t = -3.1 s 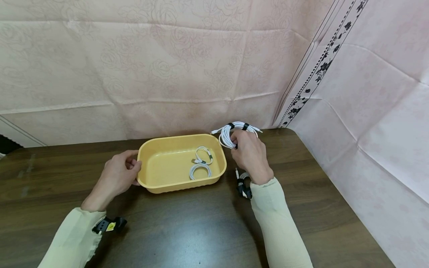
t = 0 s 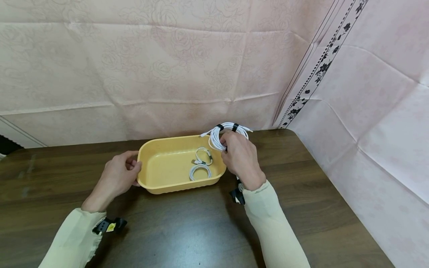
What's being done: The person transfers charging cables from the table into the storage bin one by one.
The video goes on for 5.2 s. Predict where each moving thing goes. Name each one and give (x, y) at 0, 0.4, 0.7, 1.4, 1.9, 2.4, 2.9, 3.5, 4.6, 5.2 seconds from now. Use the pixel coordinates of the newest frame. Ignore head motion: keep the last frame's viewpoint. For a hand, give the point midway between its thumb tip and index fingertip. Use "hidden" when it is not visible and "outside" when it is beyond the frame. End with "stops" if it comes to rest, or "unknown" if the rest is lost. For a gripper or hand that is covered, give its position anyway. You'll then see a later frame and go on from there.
large white coiled cable with black straps: (228, 136) (226, 137) (225, 137) (222, 138) (221, 138) (219, 138) (217, 139) (213, 139) (207, 142) (204, 143)
right hand: (222, 147) (220, 147) (219, 148) (216, 149) (215, 149) (212, 150) (212, 153) (209, 153) (204, 157) (202, 158)

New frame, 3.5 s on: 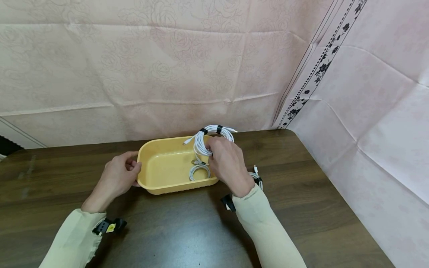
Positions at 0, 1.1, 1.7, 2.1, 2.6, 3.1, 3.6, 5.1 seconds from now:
large white coiled cable with black straps: (213, 140) (207, 143) (204, 144) (202, 145) (199, 147) (196, 148) (192, 150) (185, 155)
right hand: (209, 153) (204, 157) (202, 158) (200, 160) (197, 162) (196, 163) (191, 164) (184, 168)

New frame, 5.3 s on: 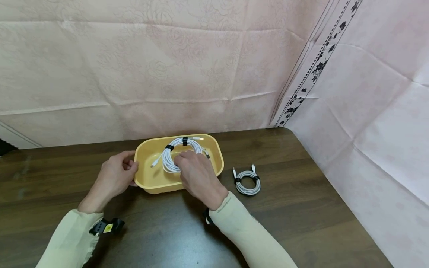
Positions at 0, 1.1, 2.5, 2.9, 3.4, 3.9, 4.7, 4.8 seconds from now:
large white coiled cable with black straps: (182, 154) (172, 158) (168, 159) (167, 160) (165, 162) stops
right hand: (181, 168) (172, 171) (166, 171) (164, 174) stops

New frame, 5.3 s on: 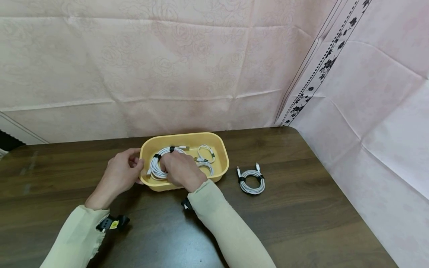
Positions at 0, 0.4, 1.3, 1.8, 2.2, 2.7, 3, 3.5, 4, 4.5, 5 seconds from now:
right hand: (170, 174) (171, 173) (171, 175) (166, 174) (163, 171) (162, 170) (163, 169) (168, 166) (176, 165) (181, 164) (188, 164)

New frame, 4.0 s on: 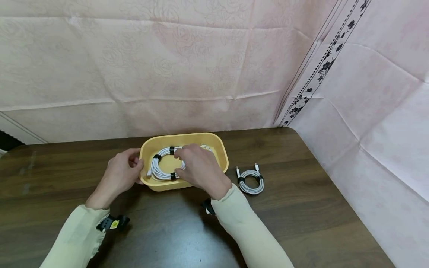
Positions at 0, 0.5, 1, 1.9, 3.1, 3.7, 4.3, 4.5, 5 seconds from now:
right hand: (176, 165) (181, 164) (188, 165) (198, 164) (209, 165) (216, 165) (222, 167) (224, 167) (226, 168)

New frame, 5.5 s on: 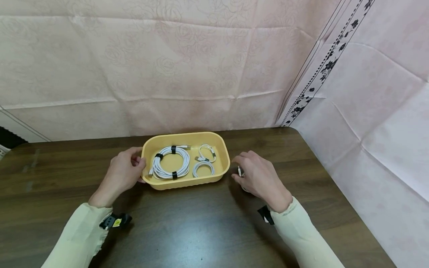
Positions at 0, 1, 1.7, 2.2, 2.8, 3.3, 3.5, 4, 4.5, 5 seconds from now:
right hand: (232, 170) (239, 176) (241, 179) (245, 183) (247, 190) (248, 193) (248, 193) (248, 193) stops

